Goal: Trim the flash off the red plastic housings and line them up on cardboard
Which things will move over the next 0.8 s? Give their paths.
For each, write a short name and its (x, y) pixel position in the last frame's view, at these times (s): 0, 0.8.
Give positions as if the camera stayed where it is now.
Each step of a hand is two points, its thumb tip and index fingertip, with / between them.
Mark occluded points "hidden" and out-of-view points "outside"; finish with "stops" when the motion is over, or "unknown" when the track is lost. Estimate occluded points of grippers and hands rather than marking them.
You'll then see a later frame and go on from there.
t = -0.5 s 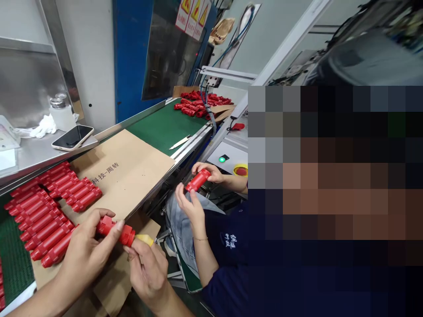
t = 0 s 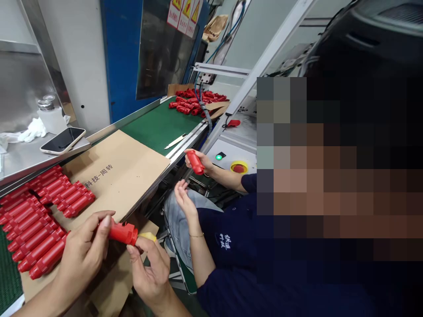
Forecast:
red plastic housing: (119, 232) (83, 215)
left hand: (113, 220)/(112, 213) (56, 193)/(83, 182)
right hand: (135, 247)/(128, 244) (97, 208)/(100, 211)

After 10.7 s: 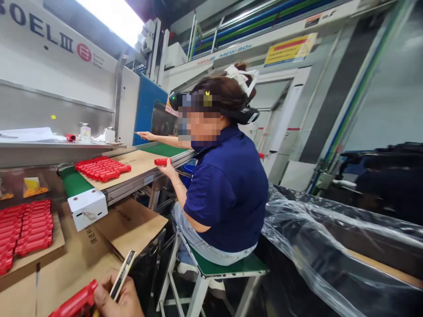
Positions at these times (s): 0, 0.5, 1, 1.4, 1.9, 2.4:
red plastic housing: (76, 302) outside outside outside (108, 211) (118, 204)
cream and black utility knife: (121, 278) outside outside outside (136, 215) (141, 209)
right hand: (94, 291)/(100, 297) outside outside outside (120, 211)/(111, 202) (127, 202)/(122, 202)

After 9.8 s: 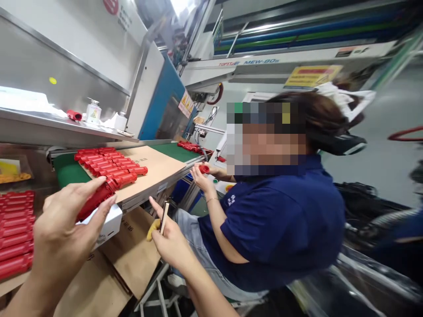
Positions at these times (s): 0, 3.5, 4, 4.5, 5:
cream and black utility knife: (163, 225) (153, 285) (156, 294) outside hidden
right hand: (150, 234)/(147, 198) (134, 299)/(140, 300) outside/(140, 312) outside unknown

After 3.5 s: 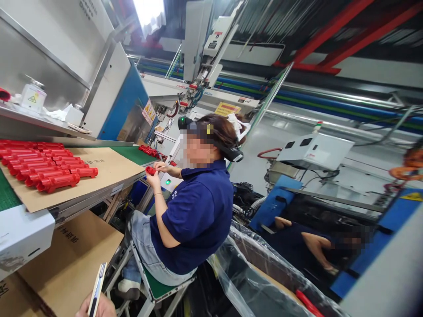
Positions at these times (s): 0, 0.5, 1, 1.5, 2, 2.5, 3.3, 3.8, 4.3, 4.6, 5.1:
cream and black utility knife: (96, 292) (99, 302) outside hidden hidden hidden hidden hidden hidden hidden hidden
right hand: outside/(80, 315) outside outside unknown

